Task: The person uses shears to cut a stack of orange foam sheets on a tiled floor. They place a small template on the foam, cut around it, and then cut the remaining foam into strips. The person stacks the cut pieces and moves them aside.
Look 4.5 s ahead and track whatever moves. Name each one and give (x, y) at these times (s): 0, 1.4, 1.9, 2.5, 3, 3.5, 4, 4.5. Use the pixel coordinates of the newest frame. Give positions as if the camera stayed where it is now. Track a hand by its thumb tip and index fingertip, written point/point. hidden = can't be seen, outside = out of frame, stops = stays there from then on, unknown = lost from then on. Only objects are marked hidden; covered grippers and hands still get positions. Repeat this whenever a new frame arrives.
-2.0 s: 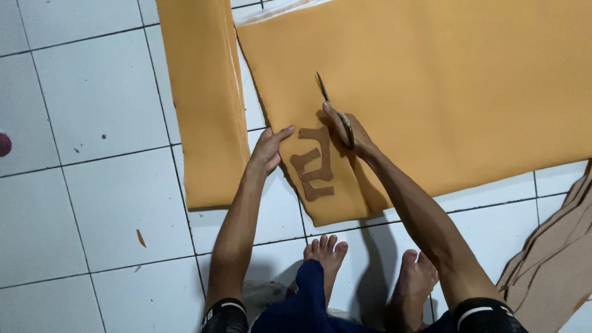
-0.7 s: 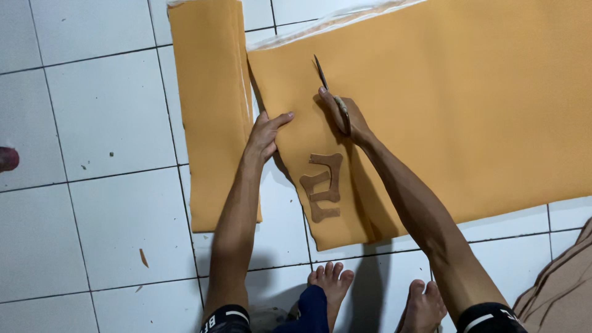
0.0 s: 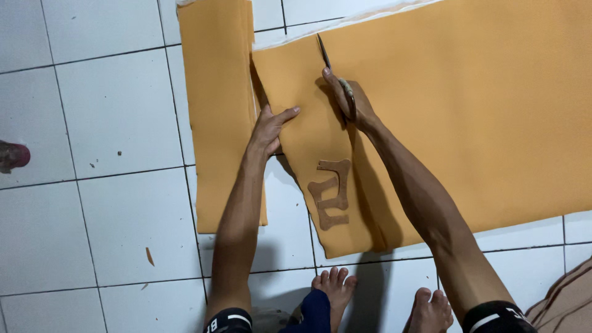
large metal shears: (337, 81) (351, 77) (475, 127) outside (284, 56) (270, 189) (375, 166) (380, 159)
brown U-shaped template: (321, 205) (321, 205) (321, 205) (321, 205) (321, 205) (321, 205) (321, 205) (294, 167)
brown U-shaped template: (341, 184) (341, 184) (341, 184) (341, 184) (341, 184) (341, 184) (355, 186) (367, 189)
stack of orange foam strips: (222, 111) (222, 111) (222, 111) (222, 111) (222, 111) (222, 121) (224, 127) (224, 127)
orange foam strip: (314, 146) (309, 144) (344, 80) (426, 93) (222, 117) (217, 120) hidden hidden
left hand: (297, 108)/(296, 97) (297, 125)/(295, 102) (341, 139)/(342, 121) (333, 172)/(330, 152) (210, 192)/(211, 196) (224, 184)/(203, 172) (293, 187)/(282, 170) (281, 163)/(279, 156)
right hand: (326, 71)/(331, 101) (333, 79)/(336, 85) (399, 131)/(416, 92) outside (265, 57)/(273, 52) (262, 200)/(268, 184) (373, 176)/(376, 163) (369, 166)/(377, 156)

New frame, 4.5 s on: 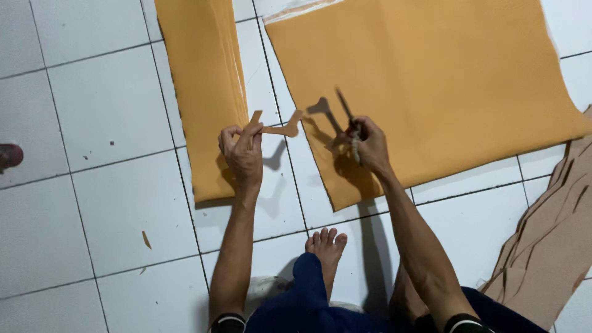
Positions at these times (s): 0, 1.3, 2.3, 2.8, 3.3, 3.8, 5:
large metal shears: (352, 127) (411, 140) (341, 146) (336, 144) stops
brown U-shaped template: (275, 129) (305, 155) (296, 149) (299, 150) (304, 146) stops
brown U-shaped template: (340, 141) (371, 117) (339, 127) (331, 123) stops
left hand: (264, 134)/(262, 127) (302, 151)/(298, 128) (303, 152)/(289, 138) (304, 153)/(289, 140) (309, 148)/(296, 145) (306, 147)/(295, 148) (305, 147)/(296, 157)
right hand: (344, 134)/(350, 125) (401, 149)/(407, 139) (341, 156)/(345, 138) stops

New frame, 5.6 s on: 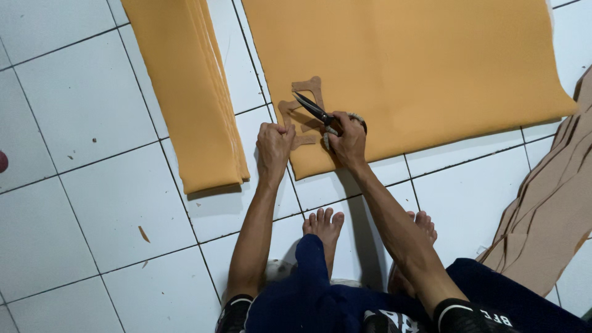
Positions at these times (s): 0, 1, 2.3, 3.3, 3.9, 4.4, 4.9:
large metal shears: (327, 118) (375, 177) (356, 187) (359, 186) (359, 185) (354, 182) (353, 177)
brown U-shaped template: (290, 125) (292, 145) stops
brown U-shaped template: (317, 96) (320, 122) stops
large folded orange foam sheet: (407, 57) (407, 57) (407, 57) (404, 93) stops
left hand: (293, 126)/(284, 133) (323, 168)/(326, 165) (328, 161)/(329, 154) (328, 162)/(331, 155) (329, 165)/(331, 157) (326, 165)/(328, 158) (308, 168)/(318, 159)
right hand: (329, 130)/(332, 113) (365, 180)/(370, 190) (353, 184)/(349, 201) (353, 183)/(353, 198) (355, 182)/(353, 200) (353, 177)/(347, 198) (348, 172)/(348, 194)

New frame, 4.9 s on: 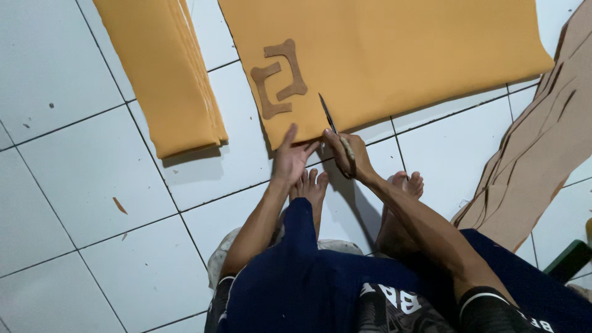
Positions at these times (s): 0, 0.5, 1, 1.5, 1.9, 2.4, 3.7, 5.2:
large metal shears: (336, 134) (339, 130) (331, 121) (327, 102) (328, 99) (320, 83) (306, 47) (284, 7)
large folded orange foam sheet: (384, 42) (382, 39) (382, 31) (379, 25) (379, 23) (377, 19) outside outside
left hand: (289, 128)/(299, 119) (281, 114)/(282, 106) (283, 121)/(286, 113) (282, 110)/(285, 103) (274, 94)/(275, 86) (265, 82)/(273, 78) (255, 54)/(258, 49) (249, 48)/(251, 40)
right hand: (330, 129)/(331, 153) (340, 119)/(337, 148) (327, 114)/(334, 141) (321, 97)/(328, 122) (324, 93)/(334, 122) (314, 77)/(319, 105) (298, 38)/(311, 71) outside/(291, 36)

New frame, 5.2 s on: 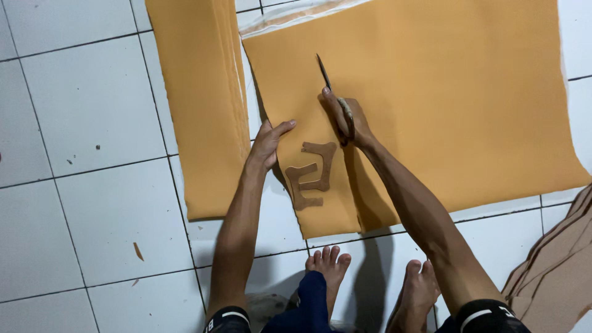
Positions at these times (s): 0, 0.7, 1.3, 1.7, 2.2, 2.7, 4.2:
large metal shears: (335, 96) (326, 79) (320, 49) (323, 33) (331, 28) (369, 77) (266, 10)
orange foam strip: (301, 130) (301, 131) (301, 128) (302, 135) (301, 141) (302, 159) (203, 97)
left hand: (293, 122)/(295, 112) (292, 123)/(292, 112) (292, 126)/(295, 114) (292, 134)/(294, 120) (290, 142)/(291, 126) (292, 146)/(293, 130) (188, 180)/(186, 167)
right hand: (327, 90)/(335, 119) (316, 71)/(328, 100) (309, 38)/(311, 65) (315, 25)/(321, 61) (327, 15)/(332, 53) (357, 67)/(357, 90) outside

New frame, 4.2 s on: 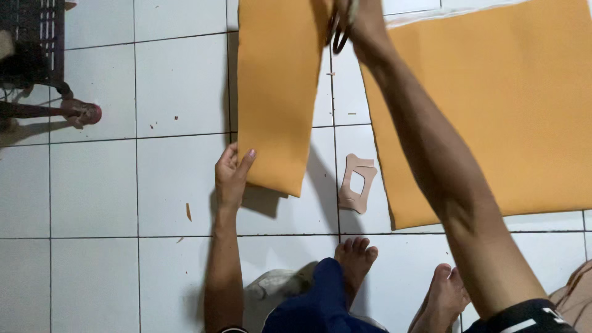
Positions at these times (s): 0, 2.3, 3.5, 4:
large metal shears: (342, 20) hidden (383, 149) (381, 155)
stack of orange foam strips: hidden (340, 81) (318, 84) (321, 84)
right hand: outside (428, 223)/(434, 219) (367, 148)/(372, 147) (358, 156)/(379, 144)

